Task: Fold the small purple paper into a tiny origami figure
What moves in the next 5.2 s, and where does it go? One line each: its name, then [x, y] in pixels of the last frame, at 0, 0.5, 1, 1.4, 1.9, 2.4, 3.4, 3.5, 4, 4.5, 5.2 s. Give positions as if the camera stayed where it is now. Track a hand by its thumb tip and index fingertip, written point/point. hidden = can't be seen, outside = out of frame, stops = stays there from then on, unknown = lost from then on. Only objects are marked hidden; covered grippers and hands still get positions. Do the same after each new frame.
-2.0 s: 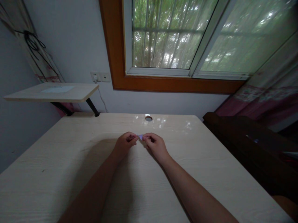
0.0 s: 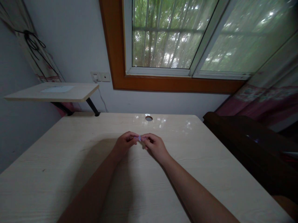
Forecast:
small purple origami paper: [140, 138] [138, 138] [140, 133] [146, 128] [149, 127] [148, 128] [139, 133] [139, 133] [137, 135] stops
left hand: [138, 140]/[138, 138] [137, 138]/[138, 137] [136, 137]/[135, 131] [135, 136]/[134, 131] [135, 135]/[135, 133] [136, 136]/[135, 134] [136, 136]/[136, 135] [136, 137]/[137, 133] [133, 134]/[136, 133] [138, 139]/[138, 137] [138, 139]/[137, 134]
right hand: [143, 139]/[141, 139] [144, 137]/[143, 137] [148, 135]/[146, 135] [152, 133]/[150, 134] [153, 134]/[152, 137] [152, 134]/[152, 138] [147, 137]/[144, 137] [147, 138]/[144, 138] [144, 139]/[142, 139] [144, 138]/[142, 139] [145, 137]/[143, 137]

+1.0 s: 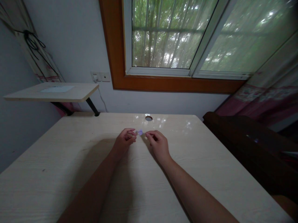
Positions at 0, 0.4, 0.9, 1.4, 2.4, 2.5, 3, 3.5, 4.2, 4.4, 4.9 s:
small purple origami paper: [140, 133] [146, 128] [149, 127] [148, 128] [139, 133] [139, 133] [137, 135] [138, 138] [138, 136] [140, 133] [141, 133]
left hand: [136, 137]/[135, 131] [135, 136]/[134, 131] [135, 135]/[135, 133] [136, 136]/[135, 135] [136, 136]/[136, 135] [136, 137]/[137, 133] [133, 134]/[136, 133] [138, 139]/[138, 137] [138, 139]/[137, 134] [133, 134]/[134, 130] [137, 137]/[136, 136]
right hand: [148, 135]/[146, 135] [152, 133]/[150, 134] [153, 134]/[152, 137] [152, 134]/[152, 138] [147, 137]/[145, 137] [147, 138]/[144, 138] [144, 139]/[142, 139] [144, 138]/[142, 139] [145, 137]/[143, 137] [148, 134]/[146, 136] [149, 134]/[147, 135]

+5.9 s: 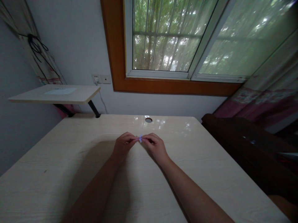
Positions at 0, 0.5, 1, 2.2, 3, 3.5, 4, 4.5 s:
small purple origami paper: [140, 139] [140, 139] [142, 139] [178, 140] [188, 146] stops
left hand: [139, 140]/[139, 140] [137, 140]/[138, 140] [131, 136]/[131, 133] [129, 136]/[129, 134] [130, 138]/[132, 136] [134, 166]/[138, 149] [136, 183]/[140, 157] [140, 183]/[143, 157]
right hand: [143, 140]/[142, 139] [143, 141]/[142, 141] [146, 139]/[144, 140] [181, 142]/[180, 142] [193, 146]/[193, 148] [171, 169]/[166, 154] [147, 183]/[143, 155] [149, 184]/[145, 155]

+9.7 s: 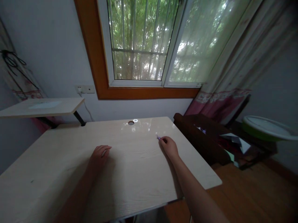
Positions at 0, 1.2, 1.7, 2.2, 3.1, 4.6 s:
green square paper: [230, 155] [230, 155] [228, 151] [227, 150] [191, 129] [113, 152]
left hand: [109, 150]/[111, 149] [111, 151]/[112, 150] [112, 152]/[113, 151] [112, 151]/[113, 151] [111, 151]/[113, 152] [112, 153]/[107, 158]
right hand: [161, 140]/[161, 141] [237, 132]/[233, 130] [235, 154]/[233, 153] [230, 156]/[230, 156] [198, 129]/[196, 130] [122, 152]/[121, 144]

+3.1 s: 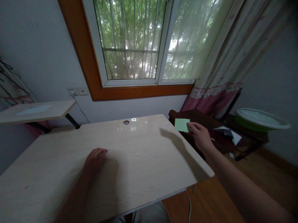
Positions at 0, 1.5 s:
green square paper: [182, 125] [107, 152]
left hand: [105, 152]/[107, 152] [105, 153]/[101, 159]
right hand: [188, 124]/[187, 126] [115, 152]/[114, 144]

